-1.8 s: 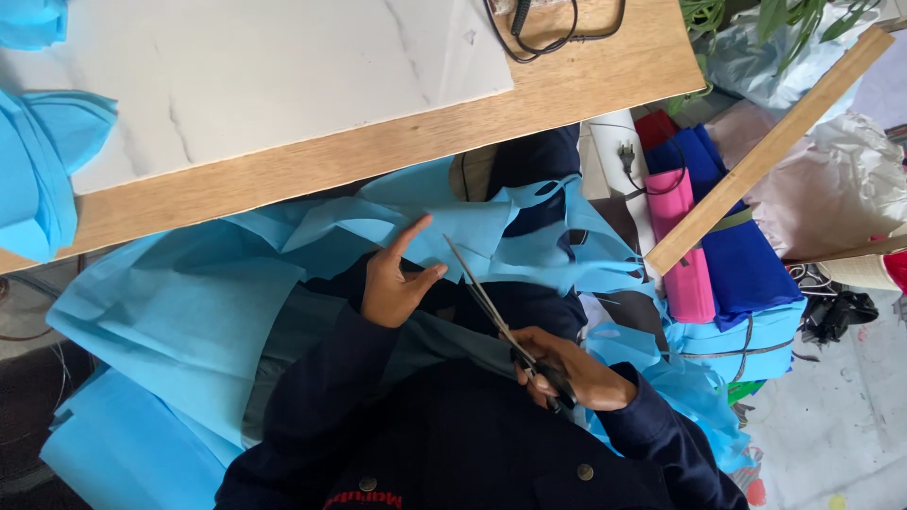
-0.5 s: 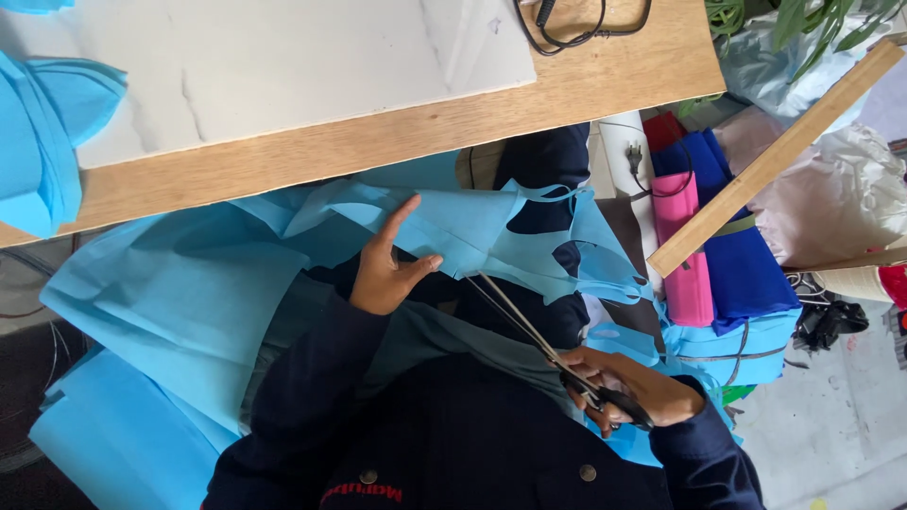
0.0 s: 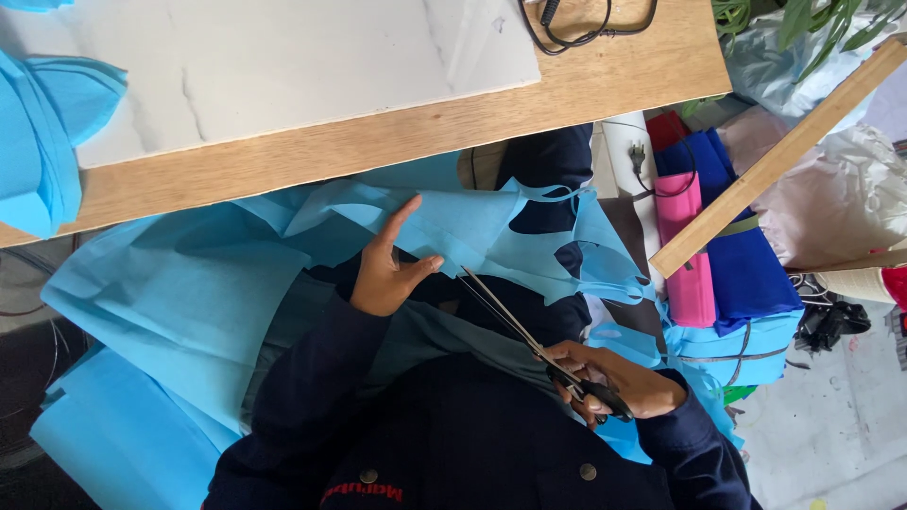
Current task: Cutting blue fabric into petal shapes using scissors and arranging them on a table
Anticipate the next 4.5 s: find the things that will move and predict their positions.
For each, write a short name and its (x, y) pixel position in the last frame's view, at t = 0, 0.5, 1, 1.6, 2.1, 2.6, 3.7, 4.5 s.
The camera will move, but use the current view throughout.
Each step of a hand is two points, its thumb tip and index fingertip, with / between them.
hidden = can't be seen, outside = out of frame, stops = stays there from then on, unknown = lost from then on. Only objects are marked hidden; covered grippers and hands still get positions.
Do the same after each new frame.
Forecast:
black-handled scissors: (541, 353) (530, 342) (506, 332) (499, 332) (496, 332) (496, 336) (487, 334) (503, 339)
large blue fabric sheet: (411, 224) (414, 226) (413, 225) (408, 223) (405, 224) (397, 226) (395, 224) (392, 220)
left hand: (441, 258)/(420, 200) (448, 269)/(429, 207) (455, 282)/(440, 218) (453, 281)/(430, 210) (455, 284)/(428, 214) (453, 287)/(428, 214) (462, 302)/(407, 212) (460, 296)/(403, 208)
right hand: (591, 405)/(535, 361) (563, 387)/(518, 349) (516, 379)/(492, 331) (510, 380)/(491, 327) (512, 393)/(496, 332) (513, 393)/(498, 333) (501, 391)/(487, 334) (526, 394)/(500, 346)

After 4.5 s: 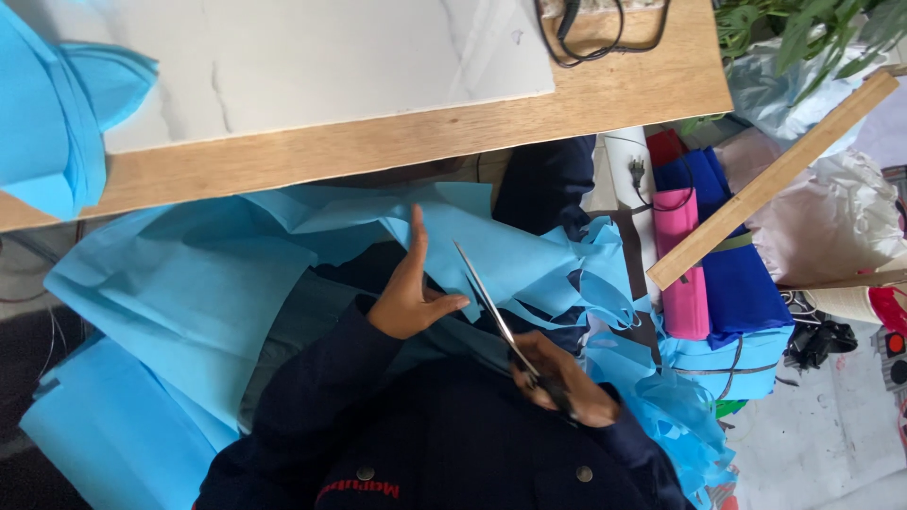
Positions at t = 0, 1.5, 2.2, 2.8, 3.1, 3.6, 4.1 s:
black-handled scissors: (510, 339) (651, 25) stops
large blue fabric sheet: (405, 220) (433, 205) (403, 219) (381, 238) (377, 239) (366, 243) (366, 243)
left hand: (469, 297)/(416, 209) (469, 265)/(407, 177) (418, 264)/(353, 215) (400, 269)/(403, 256) (406, 269)/(395, 261) (405, 268)/(390, 273) (398, 271)/(392, 263)
right hand: (532, 394)/(506, 348) (568, 253)/(558, 265) (466, 308)/(474, 321) (449, 333)/(456, 342) stops

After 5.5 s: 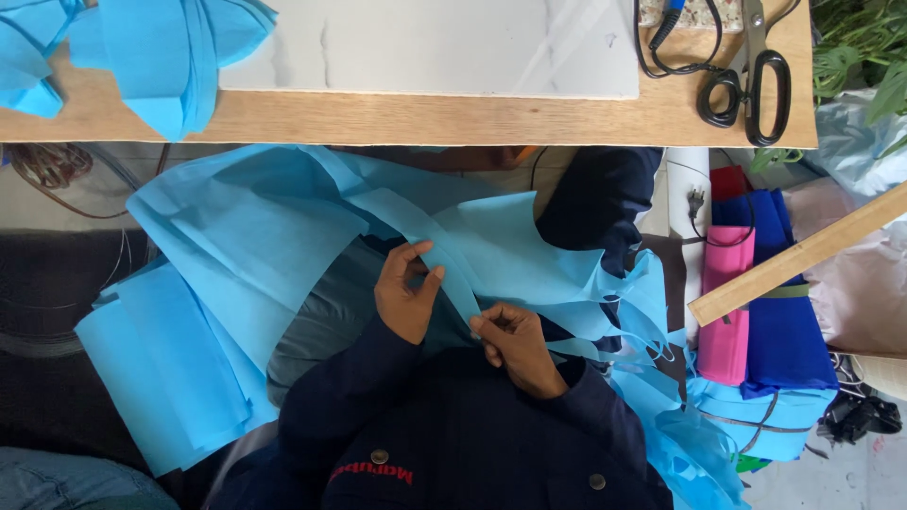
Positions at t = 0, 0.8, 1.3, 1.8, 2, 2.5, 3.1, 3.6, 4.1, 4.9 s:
black-handled scissors: (753, 51) (753, 51) (752, 28) (655, 319) (570, 346) (518, 314) (503, 301) (502, 300) (500, 300) (492, 308)
large blue fabric sheet: (418, 221) (472, 204) (465, 193) (448, 195) (449, 197) (446, 193) (437, 189) (437, 188) (433, 185) (426, 191)
left hand: (435, 266)/(426, 245) (475, 265)/(444, 208) (469, 252)/(438, 196) (457, 242)/(431, 189) (463, 245)/(432, 190) (478, 263)/(444, 204) (478, 267)/(450, 208) (476, 267)/(447, 208) (473, 270)/(448, 207) (444, 244)/(439, 216)
right hand: (471, 317)/(476, 329) (589, 278)/(590, 290) (717, 97)/(763, 54) (652, 368)/(646, 286) (583, 399)/(555, 353) (526, 354)/(506, 319) (504, 340)/(492, 303) (498, 344)/(496, 308) (498, 355)/(496, 306) (492, 363)/(491, 314)

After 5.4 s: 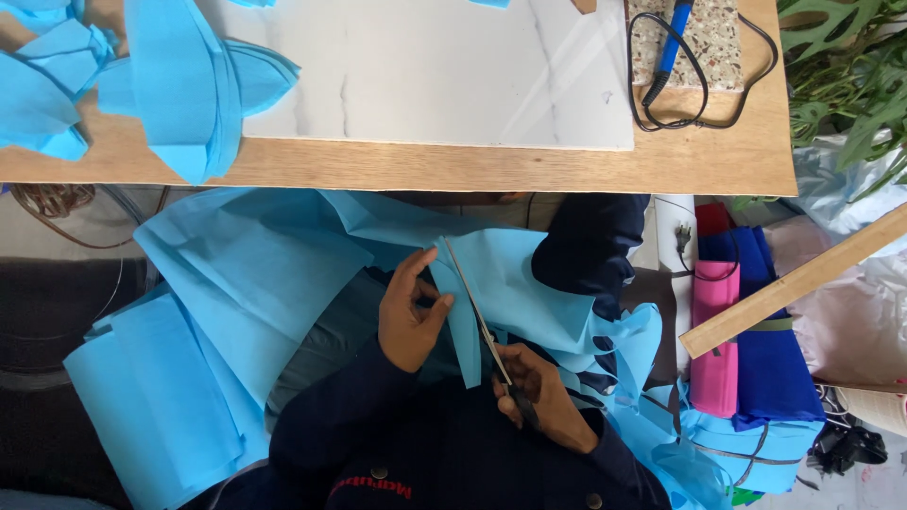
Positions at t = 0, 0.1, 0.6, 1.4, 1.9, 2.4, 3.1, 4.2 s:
large blue fabric sheet: (425, 234) (424, 234) (425, 234) (419, 236) (418, 240) (413, 237) (404, 236) (394, 240)
left hand: (450, 294)/(432, 252) (450, 296)/(433, 253) (450, 300)/(430, 251) (447, 306)/(428, 248) (456, 322)/(433, 251) (455, 313)/(434, 307) (453, 313)/(446, 289) (445, 332)/(446, 300)
right hand: (497, 396)/(485, 355) (495, 397)/(483, 355) (493, 403)/(485, 354) (507, 412)/(491, 361) (505, 418)/(492, 361) (501, 412)/(491, 356) (503, 409)/(488, 353) (494, 413)/(484, 351)

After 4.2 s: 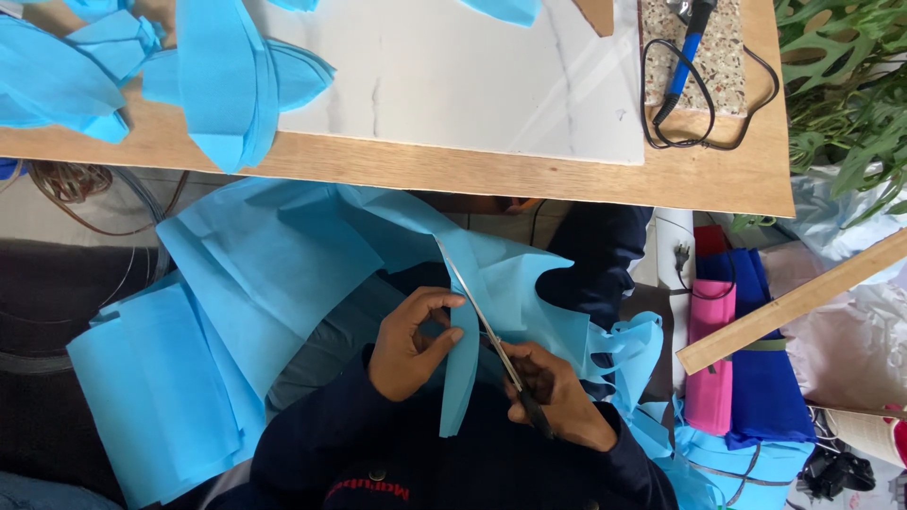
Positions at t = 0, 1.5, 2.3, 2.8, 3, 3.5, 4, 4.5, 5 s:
black-handled scissors: (499, 350) (471, 357) (465, 357) (462, 361) (460, 362) (653, 329) (744, 112) (742, 113) (737, 116)
large blue fabric sheet: (418, 238) (384, 241) (383, 250) (382, 257) (380, 257) (358, 253) stops
blue fabric petal: hidden hidden hidden hidden hidden (421, 360) (547, 265) (518, 207) (479, 219)
blue fabric petal: hidden hidden hidden hidden hidden (418, 359) (544, 264) (515, 207) (473, 218)
left hand: (460, 330)/(462, 299) (415, 361)/(426, 329) (410, 379)/(427, 350) (406, 393)/(425, 363) (403, 396)/(424, 364) (422, 329)/(428, 325) (536, 261)/(539, 213) (501, 191)/(467, 139) (479, 209)/(474, 175)
right hand: (504, 411)/(494, 352) (502, 430)/(466, 364) (514, 439)/(465, 370) (519, 441)/(464, 372) (521, 440)/(464, 376) (632, 377)/(672, 336) (735, 160)/(755, 139) (733, 167)/(772, 124) (509, 238)/(517, 195)

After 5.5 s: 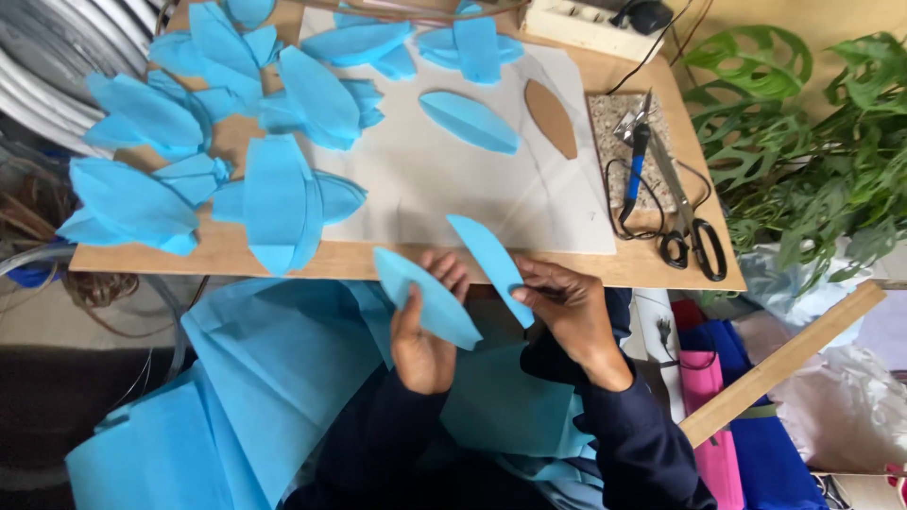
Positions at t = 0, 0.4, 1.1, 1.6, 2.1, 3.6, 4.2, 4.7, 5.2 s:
large blue fabric sheet: (361, 340) (361, 340) (361, 340) (361, 340) (361, 340) (361, 340) (361, 340) (440, 360) (477, 334)
blue fabric petal: (495, 265) (497, 245) (483, 262) (473, 96) (467, 124) (471, 131) stops
blue fabric petal: (427, 299) (437, 278) (425, 268) (388, 269) (386, 267) (468, 315) (585, 209) stops
left hand: (417, 285)/(430, 255) (471, 279)/(460, 252) (448, 249)/(447, 262) (395, 255)/(404, 241) (392, 254)/(400, 241) (462, 290)/(470, 271) (423, 355)/(428, 341) (440, 392)/(461, 374) (523, 347)/(526, 340)
right hand: (504, 291)/(512, 260) (492, 274)/(507, 260) (510, 270)/(515, 265) (501, 99)/(504, 102) (490, 117)/(492, 113) (496, 336)/(514, 309) (588, 254)/(628, 217) (583, 448)/(602, 406) (708, 400)/(713, 380)

